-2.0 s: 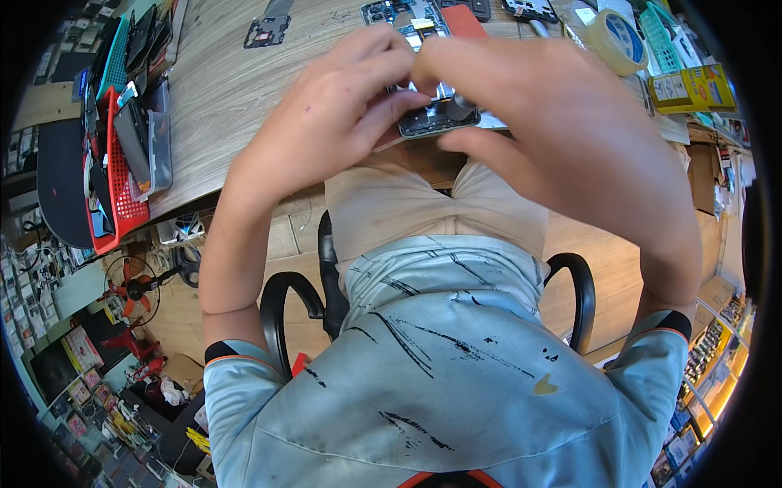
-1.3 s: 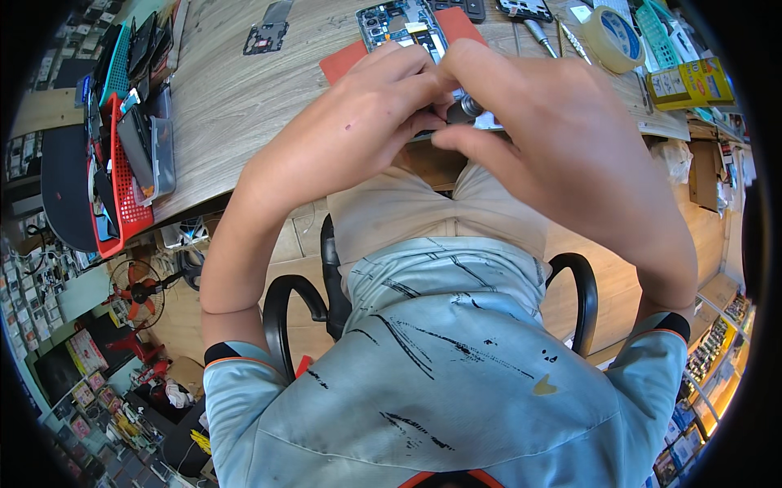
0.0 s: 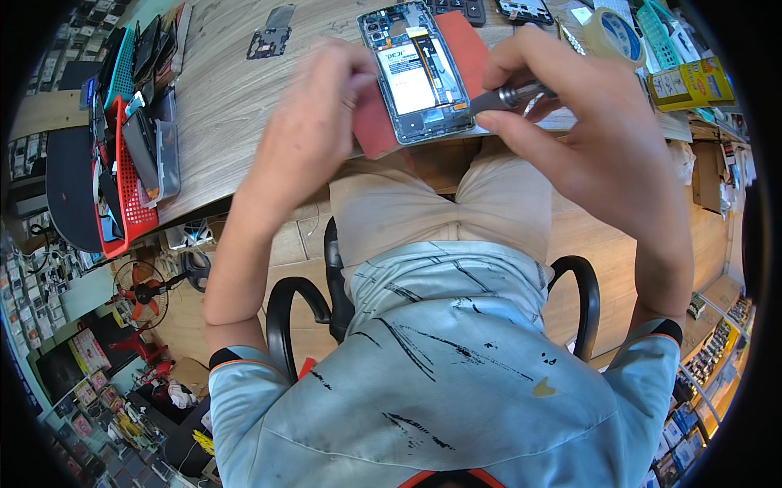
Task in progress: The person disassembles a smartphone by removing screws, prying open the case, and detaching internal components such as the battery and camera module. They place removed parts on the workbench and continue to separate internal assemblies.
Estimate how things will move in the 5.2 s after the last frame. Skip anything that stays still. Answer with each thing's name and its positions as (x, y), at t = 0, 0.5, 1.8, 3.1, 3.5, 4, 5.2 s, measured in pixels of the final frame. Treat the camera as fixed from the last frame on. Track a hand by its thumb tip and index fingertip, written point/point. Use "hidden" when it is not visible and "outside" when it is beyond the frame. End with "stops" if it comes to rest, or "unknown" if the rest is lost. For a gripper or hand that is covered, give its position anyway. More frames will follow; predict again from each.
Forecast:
grey precision screwdriver: (511, 98) (467, 110) (446, 117) (543, 115) (546, 108) (544, 107) (438, 117)
opened smartphone with cracked screen: (414, 71) (414, 71) (402, 58) (415, 68) (415, 68) (415, 68) (402, 62)
left hand: (357, 85)/(363, 67) (326, 45)/(323, 38) (410, 133)/(417, 112) (413, 146)/(425, 124) (405, 139)/(421, 118) (415, 149)/(424, 131) (405, 145)/(407, 114)
right hand: (497, 120)/(496, 87) (461, 127)/(463, 101) (454, 135)/(432, 96) (525, 132)/(537, 99) (528, 126)/(541, 93) (524, 120)/(533, 83) (449, 125)/(430, 93)

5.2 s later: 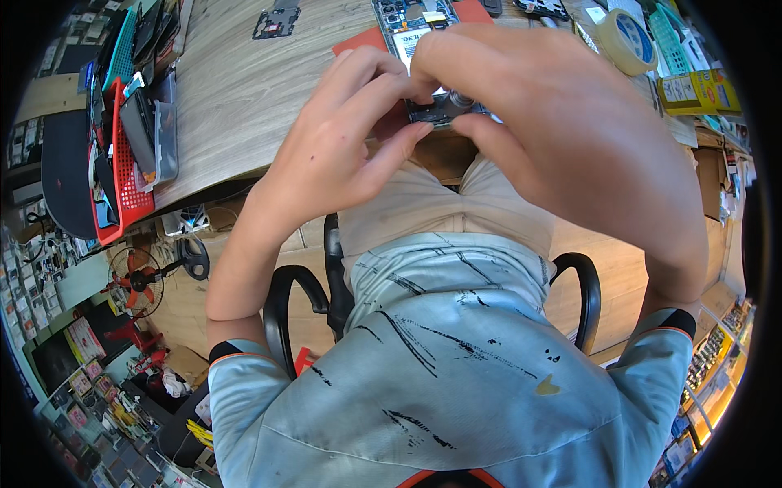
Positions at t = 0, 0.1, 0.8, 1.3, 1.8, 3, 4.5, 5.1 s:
grey precision screwdriver: (458, 101) (469, 87) (494, 83) (546, 78) (570, 72) (453, 68) (422, 65) (408, 78)
opened smartphone with cracked screen: (418, 45) (419, 48) (426, 39) (422, 48) (422, 48) (422, 48) (422, 48) (430, 101)
left hand: (418, 130)/(423, 98) (421, 124)/(428, 95) (427, 115)/(436, 97) (418, 135)/(446, 112) (429, 127)/(435, 114) (330, 35)/(327, 25) (340, 30)/(340, 18) (389, 124)/(393, 66)
right hand: (469, 110)/(453, 76) (469, 107)/(451, 71) (511, 113)/(506, 82) (549, 103)/(555, 75) (562, 102)/(572, 72) (459, 101)/(467, 63) (424, 86)/(450, 58) (414, 107)/(416, 76)

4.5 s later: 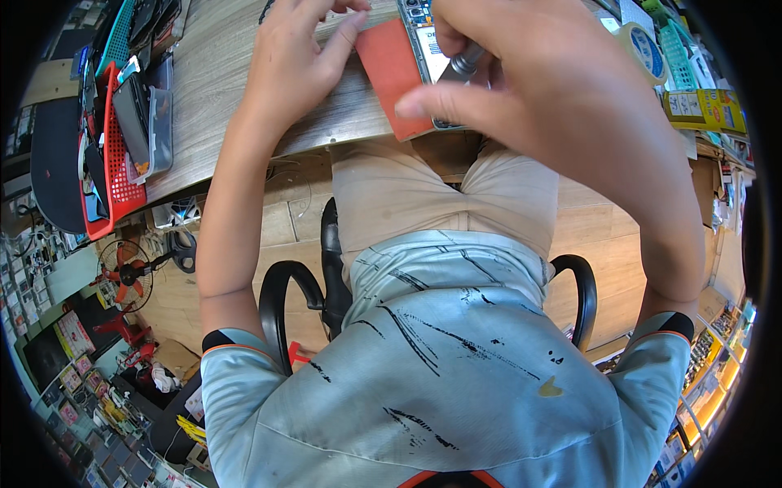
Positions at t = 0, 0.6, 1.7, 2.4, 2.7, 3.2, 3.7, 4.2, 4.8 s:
grey precision screwdriver: (462, 65) (446, 77) (442, 83) (441, 87) (454, 72) (443, 74) (464, 66) (485, 96) (471, 95)
opened smartphone with cracked screen: (434, 49) (443, 99) (446, 102) (443, 108) (447, 78) (440, 121) (451, 115) (448, 57) (449, 40)
left hand: (357, 19)/(359, 7) (405, 121)/(413, 60) (403, 112)/(408, 62) (398, 107)/(401, 69) (409, 106)/(421, 77) (422, 111)/(418, 79) (421, 107)/(422, 79) (429, 108)/(431, 86) (370, 20)/(367, 12)
right hand: (461, 87)/(490, 61) (453, 108)/(451, 75) (451, 118)/(425, 83) (458, 123)/(435, 75) (491, 124)/(458, 85) (515, 127)/(496, 90) (471, 105)/(470, 68) (479, 119)/(488, 90) (467, 121)/(481, 90)

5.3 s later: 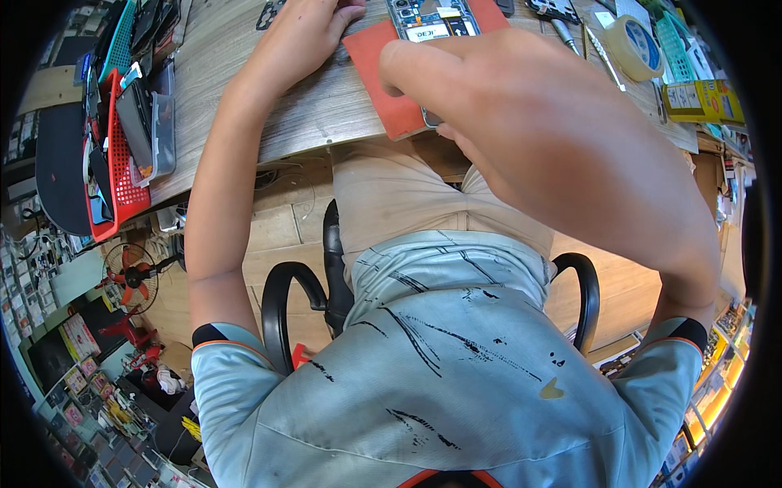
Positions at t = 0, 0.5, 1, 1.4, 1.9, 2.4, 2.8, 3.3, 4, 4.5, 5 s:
grey precision screwdriver: (453, 100) (445, 109) (439, 113) (456, 92) (458, 96) (565, 60) (565, 120) (518, 116) (484, 69) stops
opened smartphone with cracked screen: (436, 29) (436, 29) (436, 29) (436, 73) (437, 68) (450, 56) stops
left hand: (357, 10)/(351, 5) (353, 5)/outside (359, 25)/(358, 12) (409, 111)/(417, 84) (412, 123)/(418, 99) (407, 130)/(426, 112) (408, 130)/(427, 110) (396, 66)/(413, 49) (339, 11)/(339, 2) (334, 14)/(347, 0) (340, 27)/(346, 11)
right hand: (447, 122)/(452, 92) (475, 123)/(458, 97) (444, 111)/(415, 83) (470, 127)/(450, 84) (504, 137)/(468, 96) (556, 87)/(544, 56) (542, 105)/(528, 94) (498, 124)/(493, 91) (499, 121)/(511, 89) (496, 125)/(502, 88) (491, 117)/(498, 83)

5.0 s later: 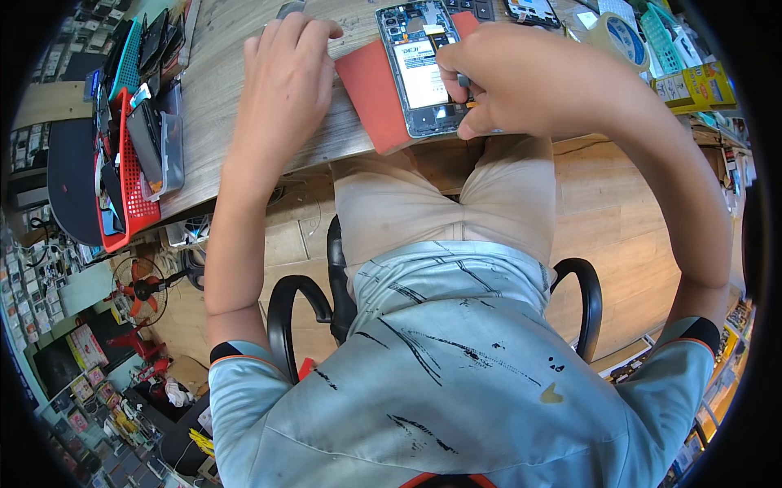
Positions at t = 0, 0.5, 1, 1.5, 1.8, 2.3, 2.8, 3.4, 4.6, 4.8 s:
grey precision screwdriver: (463, 81) (458, 80) (454, 94) (532, 114) (528, 142) (524, 149) (554, 141) (535, 104) (568, 106) (560, 100)
opened smartphone with cracked screen: (426, 71) (427, 66) (426, 57) (430, 68) (436, 69) (436, 72) (437, 72) (438, 81) stops
black phone speaker cover: (436, 121) (436, 120) (440, 120) (458, 133) (459, 141) (455, 142) (330, 76) (314, 59) stops
left hand: (331, 50)/(335, 35) (436, 136)/(431, 104) (438, 131)/(436, 98) (427, 148)/(426, 132) (426, 155)/(428, 140) (421, 144)/(416, 142) (334, 84)/(317, 75) (314, 48)/(306, 32) (453, 80)/(454, 47) (448, 51)/(448, 18)
right hand: (474, 127)/(479, 94) (477, 134)/(478, 95) (473, 140)/(479, 106) (497, 139)/(498, 102) (493, 146)/(490, 119) (487, 150)/(497, 133) (500, 127)/(498, 99) (491, 100)/(476, 79) (509, 98)/(501, 67) (497, 87)/(491, 60)

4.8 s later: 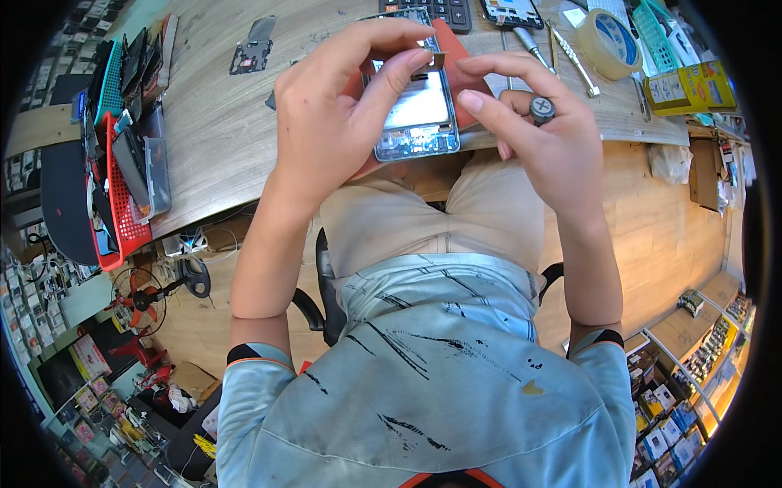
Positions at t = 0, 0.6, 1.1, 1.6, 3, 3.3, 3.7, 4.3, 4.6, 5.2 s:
grey precision screwdriver: (541, 110) (524, 59) (525, 55) (523, 54) (520, 168) (536, 215) (413, 302) (435, 287) stops
opened smartphone with cracked screen: (413, 95) (413, 95) (413, 95) (413, 95) (410, 92) (420, 89) (348, 136) (357, 132) stops
left hand: (417, 64)/(415, 27) (411, 49)/outside (411, 50)/outside (410, 51)/outside (337, 165)/(325, 140) (360, 182)/(327, 131) (321, 170)/(340, 127) (325, 172)/(354, 129) (337, 181)/(365, 132) (341, 192)/(370, 142)
right hand: (472, 99)/(467, 68) (453, 40)/(449, 38) (467, 42)/(454, 45) (471, 41)/(454, 48) (466, 150)/(460, 149) (457, 179)/(459, 151) (394, 229)/(391, 206) (406, 232)/(400, 202) (415, 228)/(403, 196) (413, 231)/(407, 197)

